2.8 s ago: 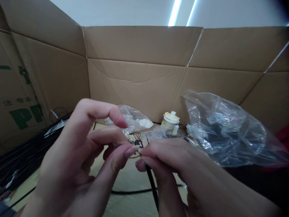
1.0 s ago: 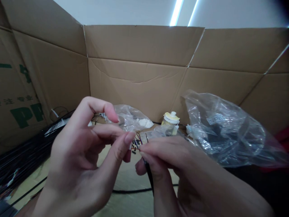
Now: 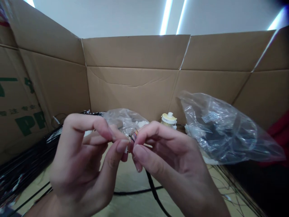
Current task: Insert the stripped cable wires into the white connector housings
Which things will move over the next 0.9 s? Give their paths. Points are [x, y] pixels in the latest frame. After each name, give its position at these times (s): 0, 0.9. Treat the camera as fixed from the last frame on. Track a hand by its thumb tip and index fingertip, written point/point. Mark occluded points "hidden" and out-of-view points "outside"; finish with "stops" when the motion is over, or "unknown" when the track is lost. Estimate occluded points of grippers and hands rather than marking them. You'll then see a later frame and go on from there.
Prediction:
black cable with colored wire ends: [149, 175] [135, 167]
left hand: [123, 144]/[110, 142] [120, 137]/[112, 127]
right hand: [132, 144]/[136, 150] [137, 143]/[129, 155]

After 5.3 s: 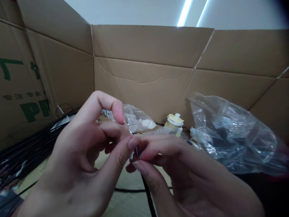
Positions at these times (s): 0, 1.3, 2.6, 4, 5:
black cable with colored wire ends: [144, 181] [151, 174] [154, 170] [152, 169] [151, 171]
left hand: [136, 138]/[125, 129] [140, 134]/[127, 127] [142, 135]/[128, 126] [140, 130]/[128, 132] [141, 129]/[122, 129]
right hand: [138, 155]/[141, 166] [153, 155]/[143, 153] [155, 151]/[149, 151] unknown

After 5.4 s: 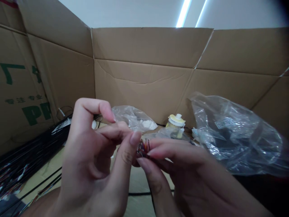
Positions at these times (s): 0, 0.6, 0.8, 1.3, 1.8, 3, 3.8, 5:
black cable with colored wire ends: [147, 180] [155, 180] [160, 183] [163, 178] [165, 178] hidden hidden hidden
small white connector housing: hidden hidden hidden hidden [148, 149] [163, 167] [149, 165] [150, 160]
left hand: [138, 129]/[118, 125] [144, 137]/[115, 131] [145, 141]/[121, 132] [147, 140]/[128, 137] [148, 134]/[137, 126] unknown
right hand: [145, 158]/[144, 152] [142, 153]/[144, 158] [148, 152]/[149, 163] [151, 152]/[148, 163] [153, 153]/[156, 159] unknown

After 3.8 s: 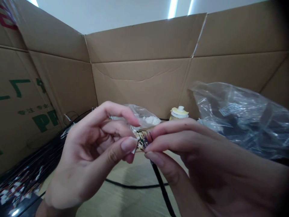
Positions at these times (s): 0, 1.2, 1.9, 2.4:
small white connector housing: [135, 148] [136, 144] [139, 140] [139, 138]
left hand: [140, 133]/[138, 120] [138, 135]/[129, 120] [144, 139]/[132, 124] [141, 135]/[129, 123]

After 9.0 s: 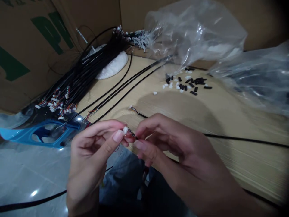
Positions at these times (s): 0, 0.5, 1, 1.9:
black cable with colored wire ends: [156, 152] [158, 170] [153, 162] [140, 162]
small white connector housing: [125, 130] [126, 137] [127, 143] [126, 139]
right hand: [134, 140]/[133, 143] [122, 153]/[131, 143] [129, 139]/[132, 136] [132, 142]/[128, 144]

